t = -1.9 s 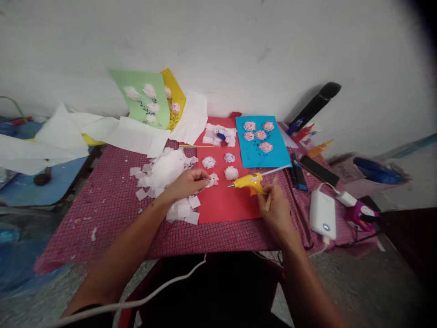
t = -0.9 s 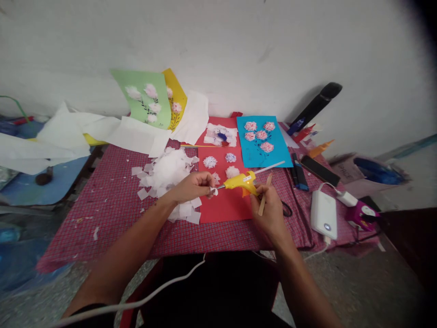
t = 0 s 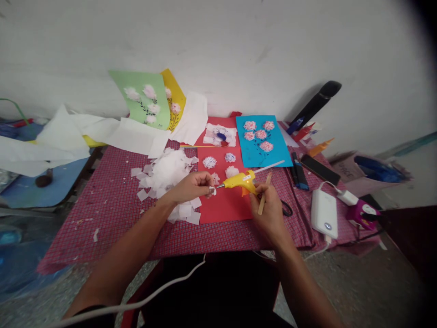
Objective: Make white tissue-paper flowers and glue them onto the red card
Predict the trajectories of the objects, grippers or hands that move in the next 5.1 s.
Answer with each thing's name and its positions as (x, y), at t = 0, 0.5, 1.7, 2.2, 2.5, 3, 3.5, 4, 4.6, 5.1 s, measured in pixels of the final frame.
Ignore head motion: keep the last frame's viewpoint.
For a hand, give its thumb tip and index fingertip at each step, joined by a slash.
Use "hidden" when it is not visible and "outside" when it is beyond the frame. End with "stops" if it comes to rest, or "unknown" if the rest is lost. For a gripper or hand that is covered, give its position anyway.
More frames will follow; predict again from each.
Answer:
yellow hot glue gun: (241, 180) (247, 179) (254, 178) (253, 178) (253, 179) (253, 178) (253, 178) (252, 181) (244, 189) (243, 192)
short wooden stick: (264, 194) (269, 194) (277, 192) (276, 192) (276, 192) (276, 192) (274, 193) (274, 195) (267, 196) (268, 191)
small white tissue piece: (213, 190) (211, 186) (209, 181) (210, 181) (211, 180) hidden hidden hidden hidden hidden
left hand: (212, 192)/(211, 188) (209, 188)/(208, 184) (207, 177)/(209, 179) (209, 177)/(210, 178) (208, 178)/(210, 175) (203, 176)/(205, 175) (203, 179)/(207, 177) (198, 186)/(201, 187) (198, 185)/(204, 184) (203, 184)/(204, 186)
right hand: (251, 195)/(256, 193) (255, 193)/(260, 191) (260, 191)/(266, 189) (261, 192)/(266, 190) (260, 192)/(265, 190) (261, 192)/(266, 190) (259, 192)/(265, 190) (260, 194)/(265, 193) (256, 200)/(258, 198) (258, 194)/(255, 187)

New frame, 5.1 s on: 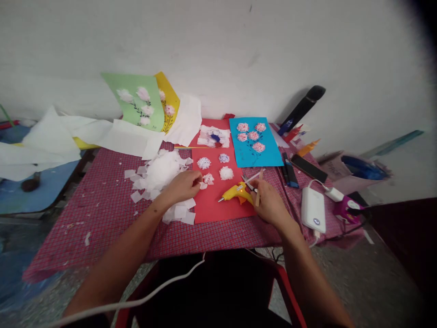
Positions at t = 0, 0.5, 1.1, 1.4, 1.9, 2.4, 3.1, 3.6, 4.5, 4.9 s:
yellow hot glue gun: (237, 191) (237, 191) (236, 191) (237, 190) (249, 182) (256, 177) (237, 183) (233, 183) stops
short wooden stick: (259, 189) (271, 188) stops
small white tissue piece: (203, 186) (204, 187) (203, 188) (204, 190) (196, 195) hidden hidden hidden hidden hidden
left hand: (197, 184)/(199, 186) (197, 184)/(200, 185) (200, 188)/(198, 187) (199, 186)/(199, 189) (192, 189)/(193, 192) (190, 190)/(190, 195) (207, 192)/(214, 190) (205, 190)/(214, 182) stops
right hand: (251, 193)/(248, 186) (271, 188)/(266, 186) (247, 198)/(248, 198) (250, 199)/(249, 197) (245, 200)/(247, 194) (246, 189)/(244, 183) (229, 191)/(231, 191) (226, 190)/(227, 191) (223, 190)/(223, 189) (223, 191)/(223, 191)

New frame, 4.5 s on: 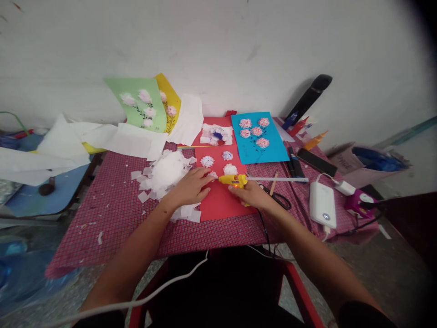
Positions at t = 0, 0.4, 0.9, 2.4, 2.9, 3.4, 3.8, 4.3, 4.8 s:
yellow hot glue gun: (236, 180) (235, 181) (235, 181) (235, 181) (232, 185) (228, 185) (224, 183) (219, 178) (215, 171)
left hand: (209, 188)/(217, 180) (209, 188)/(217, 180) (209, 188)/(216, 180) (208, 189)/(217, 180) (205, 188)/(216, 180) (203, 187)/(214, 177) (200, 184)/(207, 184) (199, 186)/(203, 187) (198, 186)/(201, 188)
right hand: (228, 188)/(227, 187) (227, 189)/(227, 189) (227, 188)/(225, 185) (228, 188)/(226, 187) (225, 191)/(226, 193) (221, 192)/(219, 185) (218, 190)/(219, 189) (215, 185)/(220, 186) (208, 180)/(220, 179)

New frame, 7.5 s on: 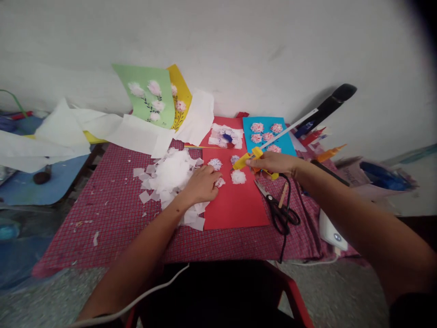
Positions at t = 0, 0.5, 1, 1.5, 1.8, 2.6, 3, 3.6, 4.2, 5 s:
yellow hot glue gun: (250, 158) (239, 162) (234, 163) (239, 163) (237, 162) (240, 162) (242, 165) stops
right hand: (241, 160)/(254, 174) (230, 167)/(245, 180) (224, 170)/(243, 179) (230, 169)/(247, 180) (228, 171)/(248, 180) (229, 171)/(249, 180) (233, 172)/(249, 182) stops

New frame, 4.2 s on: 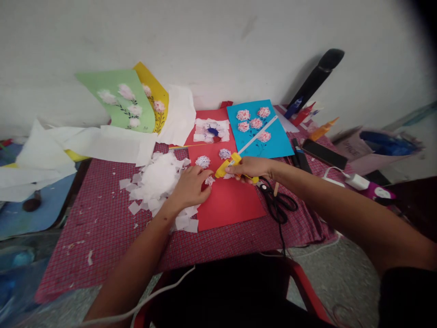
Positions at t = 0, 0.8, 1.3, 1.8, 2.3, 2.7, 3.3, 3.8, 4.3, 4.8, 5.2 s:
yellow hot glue gun: (230, 163) (230, 163) (232, 168) (232, 173) (233, 175) (232, 174) (230, 182) (227, 179) (230, 183) (226, 182) (235, 182)
left hand: (209, 187)/(213, 175) (211, 187)/(211, 178) (210, 186)/(211, 178) (209, 182)/(211, 177) (208, 180)/(211, 178) (206, 178)/(211, 175) (196, 181)/(206, 173) (196, 183)/(206, 176) (196, 186)/(208, 180) (197, 185)/(207, 180) (198, 188)/(204, 190)
right hand: (220, 172)/(237, 179) (220, 172)/(236, 179) (222, 177)/(242, 184) (222, 181)/(239, 191) (223, 181)/(240, 193) (222, 179)/(238, 192) (220, 190)/(234, 199) (217, 188)/(223, 188) (220, 193)/(226, 194) (218, 192)/(227, 196) (225, 191)/(234, 198)

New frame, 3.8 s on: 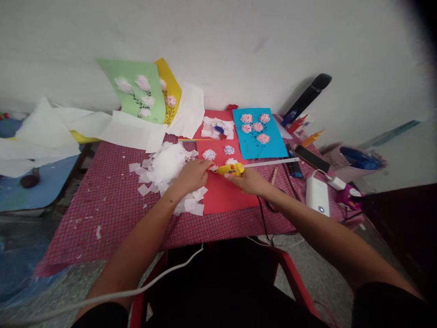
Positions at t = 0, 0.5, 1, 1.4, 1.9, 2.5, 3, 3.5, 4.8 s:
left hand: (204, 171)/(213, 167) (204, 174)/(214, 170) (204, 174)/(214, 170) (205, 176)/(210, 179) (207, 175)/(216, 172) (207, 175)/(215, 172) (206, 174)/(214, 173) (206, 173)/(216, 169) (205, 174)/(214, 169)
right hand: (224, 176)/(228, 178) (227, 180)/(230, 182) (225, 179)/(231, 184) (232, 178)/(238, 186) (225, 181)/(231, 186) (227, 181)/(231, 185) (223, 180)/(224, 182) (225, 182)/(231, 187) (224, 181)/(229, 186)

